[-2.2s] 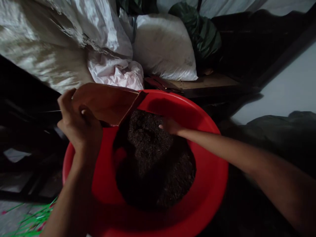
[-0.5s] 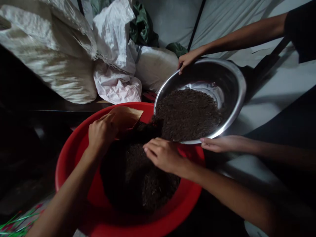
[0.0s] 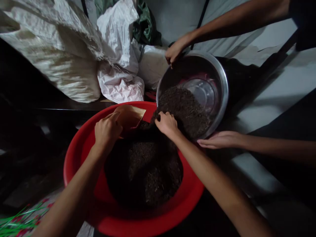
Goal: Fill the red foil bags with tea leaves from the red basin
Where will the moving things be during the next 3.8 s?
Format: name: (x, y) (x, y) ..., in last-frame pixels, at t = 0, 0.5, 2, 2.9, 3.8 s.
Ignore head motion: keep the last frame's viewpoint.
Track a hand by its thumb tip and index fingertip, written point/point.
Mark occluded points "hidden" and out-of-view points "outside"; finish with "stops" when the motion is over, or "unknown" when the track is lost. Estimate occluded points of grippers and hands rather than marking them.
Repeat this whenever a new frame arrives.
red foil bag with tan lining: (130, 117) (140, 122) (132, 121) (130, 121) (135, 125)
left hand: (117, 122)/(121, 111) (126, 126)/(130, 116) (120, 123)/(124, 111) (124, 122)/(123, 110) (130, 124)/(130, 109)
right hand: (158, 117)/(163, 113) (152, 147)/(155, 137) (152, 140)/(151, 132) unknown

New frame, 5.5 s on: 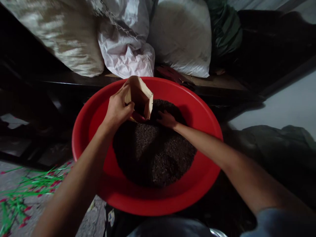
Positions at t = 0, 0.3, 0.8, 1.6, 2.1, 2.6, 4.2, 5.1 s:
red foil bag with tan lining: (139, 99) (139, 102) (142, 102) (142, 110) (139, 108) (140, 102) (143, 104) (140, 106)
left hand: (131, 105)/(133, 86) (130, 106)/(134, 85) (130, 105)/(135, 85) (132, 113)/(138, 88) (130, 110)/(139, 94) (129, 106)/(139, 88) (127, 107)/(137, 89) (128, 109)/(138, 91)
right hand: (156, 124)/(158, 115) (164, 123)/(162, 117) (152, 74)/(151, 73) (161, 113)/(160, 112) (138, 105)/(138, 106) (154, 125)/(153, 123) (166, 133)/(166, 131) (168, 127)/(165, 129)

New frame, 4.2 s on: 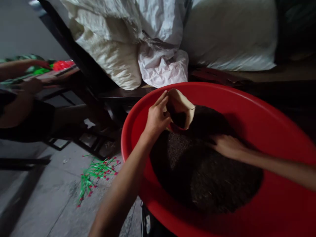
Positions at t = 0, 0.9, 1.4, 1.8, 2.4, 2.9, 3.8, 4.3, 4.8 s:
red foil bag with tan lining: (179, 111) (176, 112) (173, 112) (180, 113) (175, 109) (173, 112) (174, 110) (174, 112) (171, 111)
left hand: (163, 114)/(174, 96) (164, 116)/(174, 98) (159, 113)/(170, 95) (165, 113)/(177, 98) (161, 112)/(172, 94) (160, 112)/(170, 94) (162, 111)/(171, 94) (162, 112)/(170, 95) (157, 110)/(165, 93)
right hand: (205, 142)/(205, 140) (209, 135)/(204, 137) (173, 104)/(171, 106) (201, 116)/(201, 102) (190, 173)/(182, 157) (174, 97)/(172, 90) (210, 167)/(203, 151) (175, 90)/(174, 78) (187, 118)/(188, 109)

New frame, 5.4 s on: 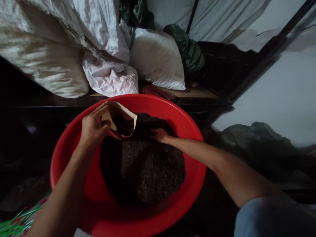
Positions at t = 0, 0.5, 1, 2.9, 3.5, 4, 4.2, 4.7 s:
red foil bag with tan lining: (120, 120) (125, 122) (122, 119) (125, 120) (126, 121) (126, 121) (124, 122) (127, 119)
left hand: (110, 120)/(113, 103) (113, 122)/(118, 103) (111, 121)/(116, 103) (112, 122)/(115, 104) (118, 122)/(116, 104) (114, 124)/(115, 103) (114, 124)/(115, 104) (110, 122)/(119, 106)
right hand: (150, 135)/(150, 132) (121, 106)/(121, 105) (149, 120)/(152, 119) (158, 148)/(156, 139) (134, 91)/(133, 86) unknown

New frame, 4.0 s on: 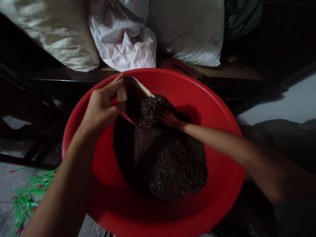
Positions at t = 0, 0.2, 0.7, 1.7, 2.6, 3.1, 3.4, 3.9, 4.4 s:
red foil bag with tan lining: (138, 103) (136, 105) (139, 101) (112, 93) (171, 95) (166, 108) (168, 107) (153, 104) (157, 98)
left hand: (124, 106)/(124, 78) (123, 106)/(124, 79) (118, 104)/(129, 82) (79, 81)/(95, 81) (121, 98)/(123, 86) (137, 118)/(147, 114) (145, 124)/(145, 115) (138, 131)/(153, 114) (137, 113)/(150, 125)

